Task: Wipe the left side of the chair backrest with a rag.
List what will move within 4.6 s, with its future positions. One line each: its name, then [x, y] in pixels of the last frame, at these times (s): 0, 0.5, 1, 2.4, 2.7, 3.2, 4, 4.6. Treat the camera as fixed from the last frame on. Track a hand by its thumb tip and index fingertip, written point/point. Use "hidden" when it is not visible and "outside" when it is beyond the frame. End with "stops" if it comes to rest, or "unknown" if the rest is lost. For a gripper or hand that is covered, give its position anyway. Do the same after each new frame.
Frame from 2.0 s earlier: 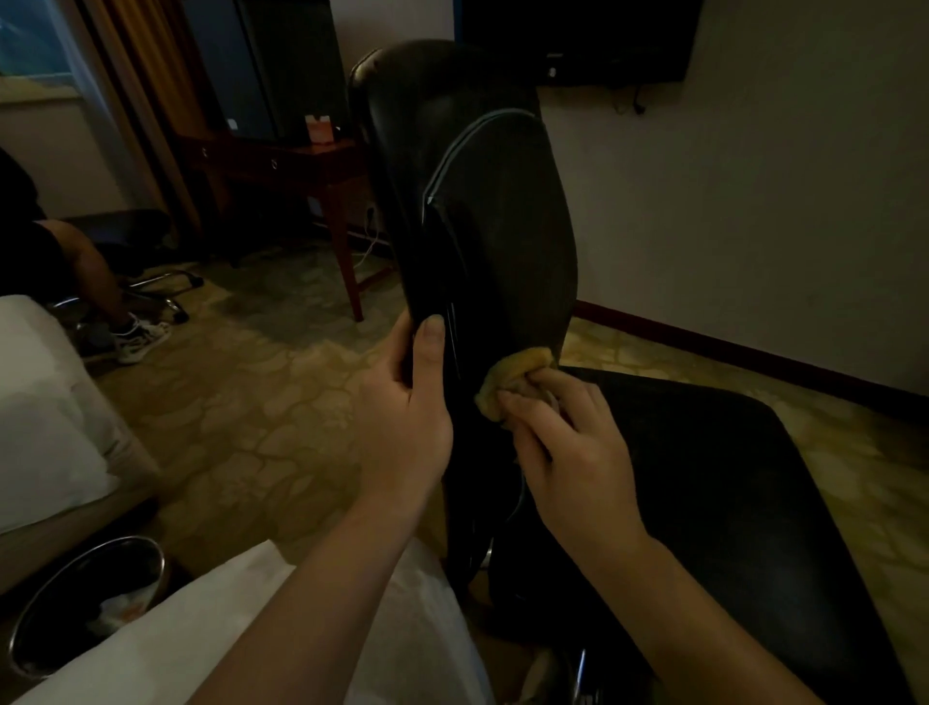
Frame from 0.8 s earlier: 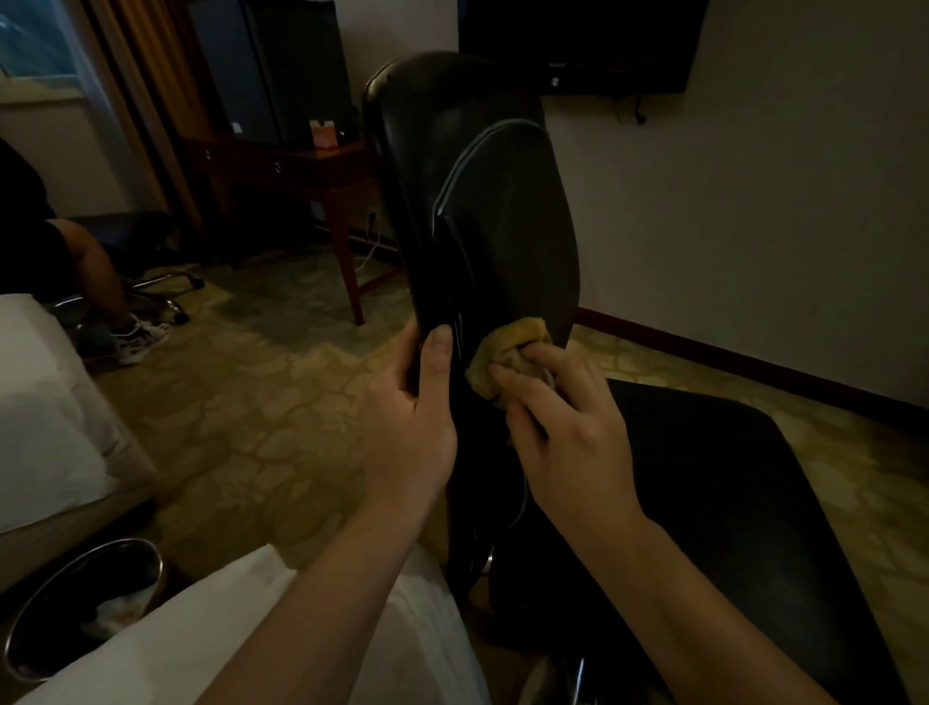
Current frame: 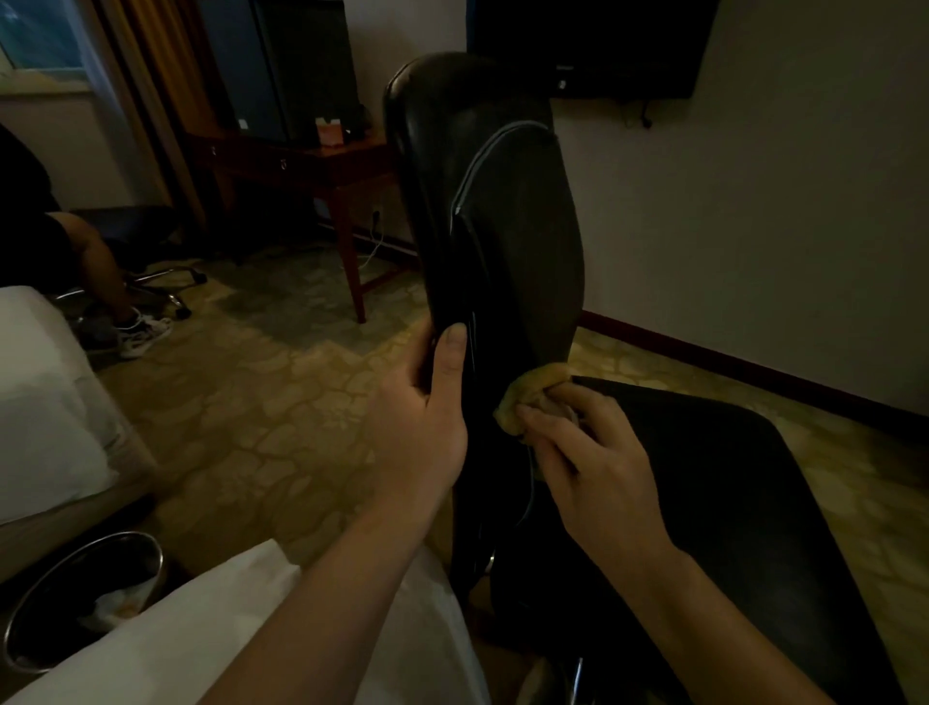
yellow rag: [531, 397] [514, 348] [533, 403] [532, 415] [531, 395] [537, 424] [537, 432] [540, 450]
left hand: [448, 329]/[458, 310] [450, 326]/[460, 308] [455, 378]/[444, 344] [464, 453]/[463, 415] [465, 454]/[463, 413] [469, 459]/[464, 420] stops
right hand: [537, 435]/[525, 406] [519, 383]/[511, 357] [534, 442]/[527, 415] [537, 453]/[528, 426] [533, 430]/[526, 404] [539, 461]/[529, 432] [537, 468]/[529, 438] [540, 482]/[532, 456]

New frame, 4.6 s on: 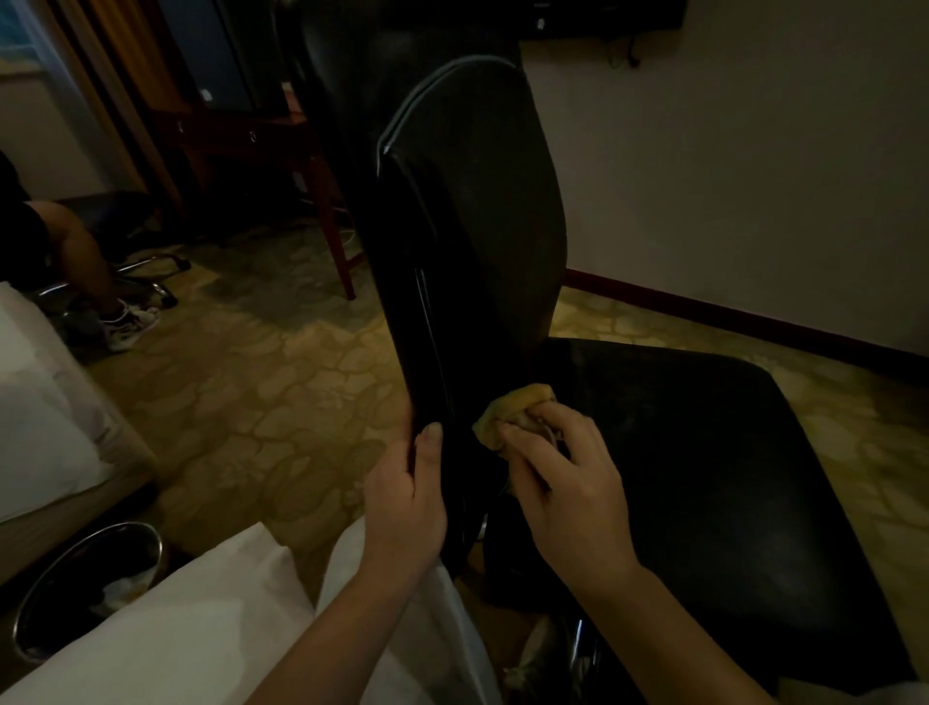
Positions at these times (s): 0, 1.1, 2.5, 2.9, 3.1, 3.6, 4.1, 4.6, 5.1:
yellow rag: [512, 416] [501, 384] [506, 396] [518, 452] [510, 413] [516, 442] [514, 422] [508, 403] [518, 455]
right hand: [513, 449]/[504, 422] [504, 423]/[496, 396] [505, 439]/[499, 410] [514, 484]/[505, 463] [511, 449]/[503, 424] [514, 478]/[506, 452] [514, 461]/[506, 434] [509, 440]/[500, 412] [514, 491]/[506, 471]

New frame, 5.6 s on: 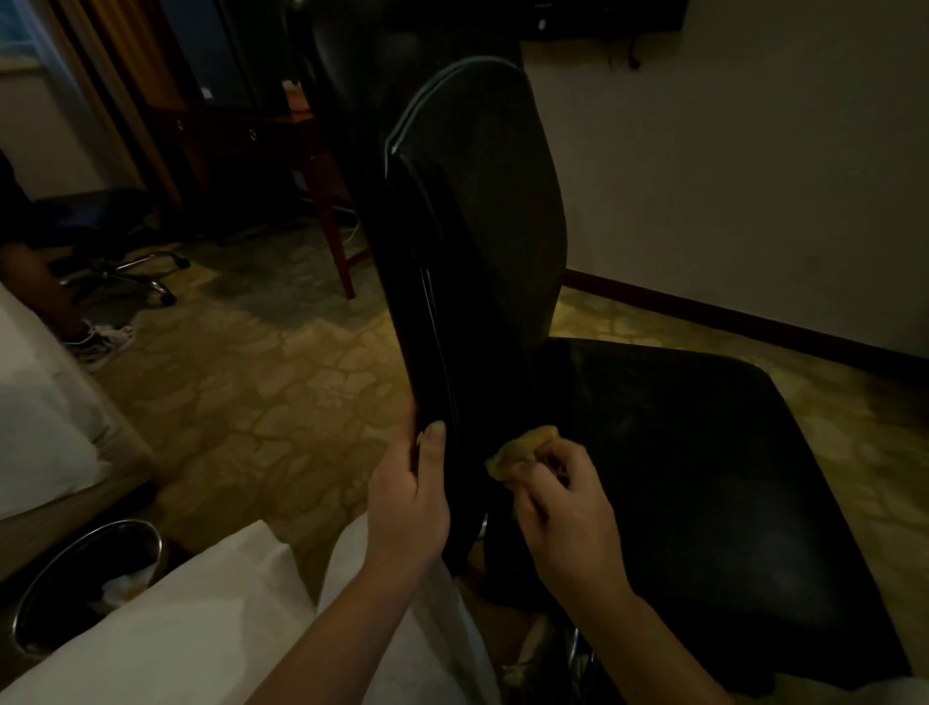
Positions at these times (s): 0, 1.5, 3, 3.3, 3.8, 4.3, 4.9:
yellow rag: [520, 452] [516, 483] [519, 483] [526, 460] [514, 488] [520, 482] [529, 465]
right hand: [515, 487]/[508, 464] [506, 522]/[503, 501] [510, 522]/[504, 499] [518, 492]/[512, 476] [502, 531]/[494, 504] [510, 528]/[503, 502] [518, 502]/[517, 478]

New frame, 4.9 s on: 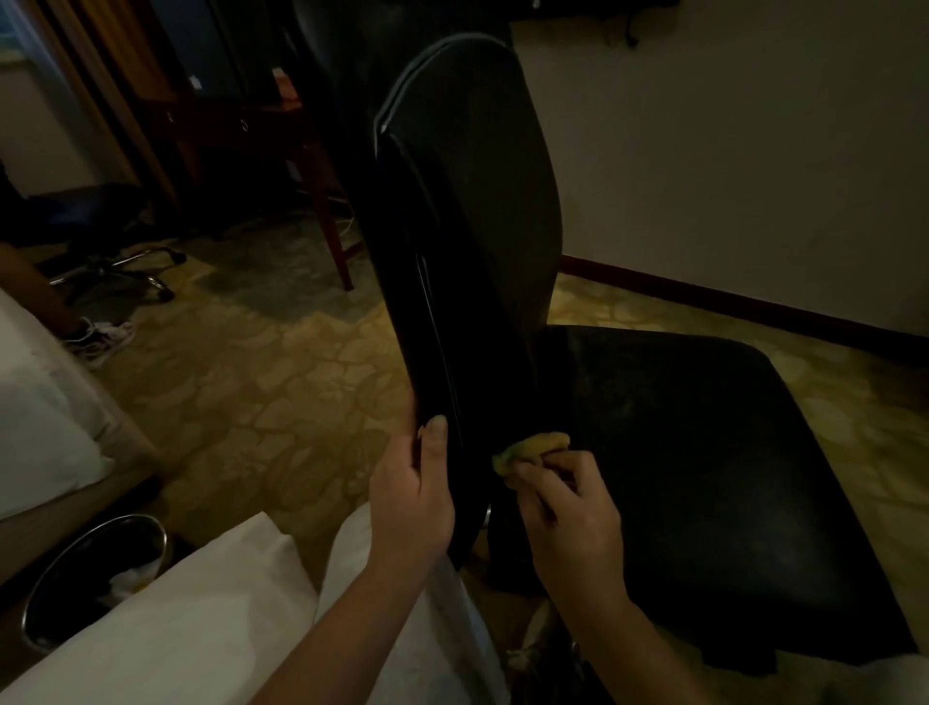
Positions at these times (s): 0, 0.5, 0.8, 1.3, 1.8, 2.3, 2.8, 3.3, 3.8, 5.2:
yellow rag: [528, 452] [508, 510] [554, 477] [529, 330] [449, 276] [420, 224] [460, 326] [460, 333] [456, 289] [464, 322]
left hand: [435, 419]/[421, 383] [431, 417]/[440, 399] [436, 418]/[429, 381] [414, 361]/[428, 325] [352, 132]/outside [367, 165]/[316, 74] [380, 211]/[343, 136] [384, 230]/[360, 172] [388, 235]/[361, 172] [393, 307]/[384, 253]
right hand: [518, 489]/[516, 466] [491, 545]/[483, 525] [543, 514]/[535, 485] [523, 366]/[548, 286] [454, 321]/[435, 283] [413, 262]/[405, 221] [458, 371]/[448, 332] [462, 384]/[449, 334] [453, 333]/[442, 288] [465, 357]/[457, 323]

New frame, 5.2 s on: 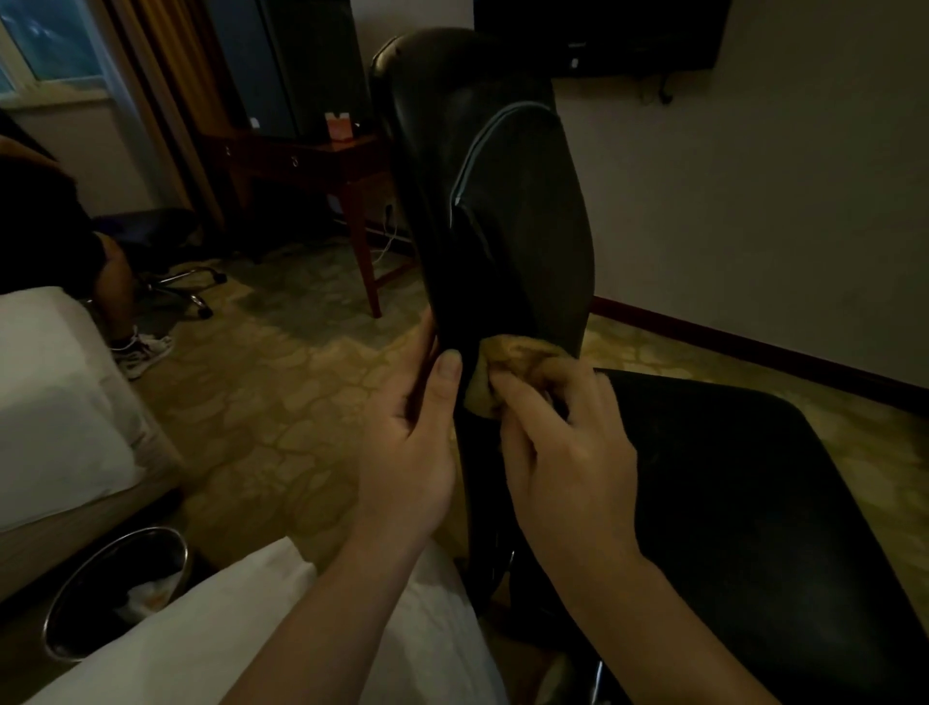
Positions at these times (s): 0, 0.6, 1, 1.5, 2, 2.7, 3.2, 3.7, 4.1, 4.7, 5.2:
yellow rag: [511, 371] [513, 362] [519, 406] [522, 420] [515, 381] [516, 407] [518, 407] [518, 460] [513, 410] [517, 428] [518, 461]
left hand: [450, 355]/[442, 303] [453, 357]/[443, 303] [457, 361]/[443, 304] [462, 387]/[448, 331] [450, 388]/[445, 330] [451, 393]/[445, 336] [454, 394]/[444, 337] [453, 394]/[448, 340] [455, 398]/[450, 344] stops
right hand: [510, 404]/[504, 371] [513, 393]/[505, 360] [523, 431]/[512, 404] [521, 445]/[509, 416] [515, 413]/[508, 381] [515, 434]/[511, 407] [517, 433]/[511, 400] [518, 500]/[514, 462] [510, 447]/[509, 408] [514, 466]/[515, 426] [518, 500]/[516, 459]

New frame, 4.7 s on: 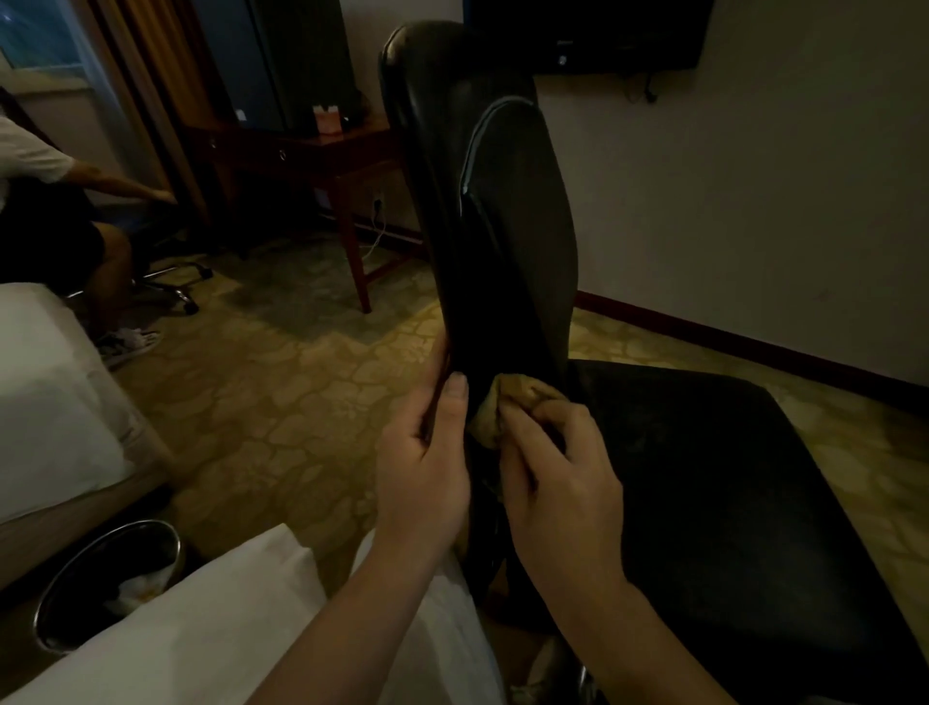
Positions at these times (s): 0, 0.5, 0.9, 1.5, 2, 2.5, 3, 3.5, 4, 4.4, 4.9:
yellow rag: [511, 406] [512, 438] [514, 468] [512, 442] [511, 422] [511, 463] [511, 480] [509, 423] [513, 478] [511, 461] [510, 453]
left hand: [457, 376]/[451, 326] [458, 377]/[451, 325] [460, 381]/[458, 333] [459, 382]/[452, 332] [461, 383]/[457, 341] [467, 419]/[471, 393] stops
right hand: [509, 441]/[510, 404] [512, 474]/[511, 436] [511, 510]/[511, 476] [511, 480]/[507, 447] [511, 455]/[508, 417] [508, 493]/[503, 459] [506, 524]/[507, 488] [510, 453]/[505, 415] [507, 506]/[506, 475] [504, 498]/[504, 467] [511, 479]/[508, 445]

